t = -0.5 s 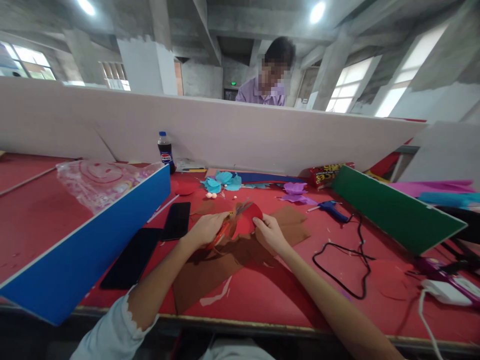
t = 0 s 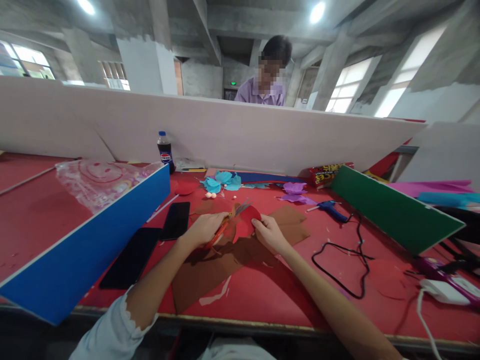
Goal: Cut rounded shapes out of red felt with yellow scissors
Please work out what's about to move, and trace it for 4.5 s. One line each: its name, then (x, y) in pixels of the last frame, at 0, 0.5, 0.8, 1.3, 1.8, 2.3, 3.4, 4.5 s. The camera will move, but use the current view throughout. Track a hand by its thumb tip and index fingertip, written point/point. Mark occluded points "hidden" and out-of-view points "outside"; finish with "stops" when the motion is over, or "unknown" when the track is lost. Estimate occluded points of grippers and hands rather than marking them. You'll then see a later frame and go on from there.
red felt piece: (247, 221) (248, 221) (249, 220) (248, 221) (250, 224) (252, 225) (252, 225) (258, 228)
left hand: (220, 230)/(229, 219) (221, 231)/(227, 221) (221, 229)/(224, 222) (219, 224)/(227, 216) (221, 228)/(230, 219) (224, 232)/(229, 223) (224, 231)/(231, 223) (222, 232)/(223, 228)
right hand: (254, 220)/(253, 228) (256, 220)/(257, 229) (256, 219)/(258, 228) (255, 220)/(253, 227) (256, 221)/(257, 230) (259, 222)/(263, 231) (257, 222)/(259, 229) (264, 224)/(270, 230)

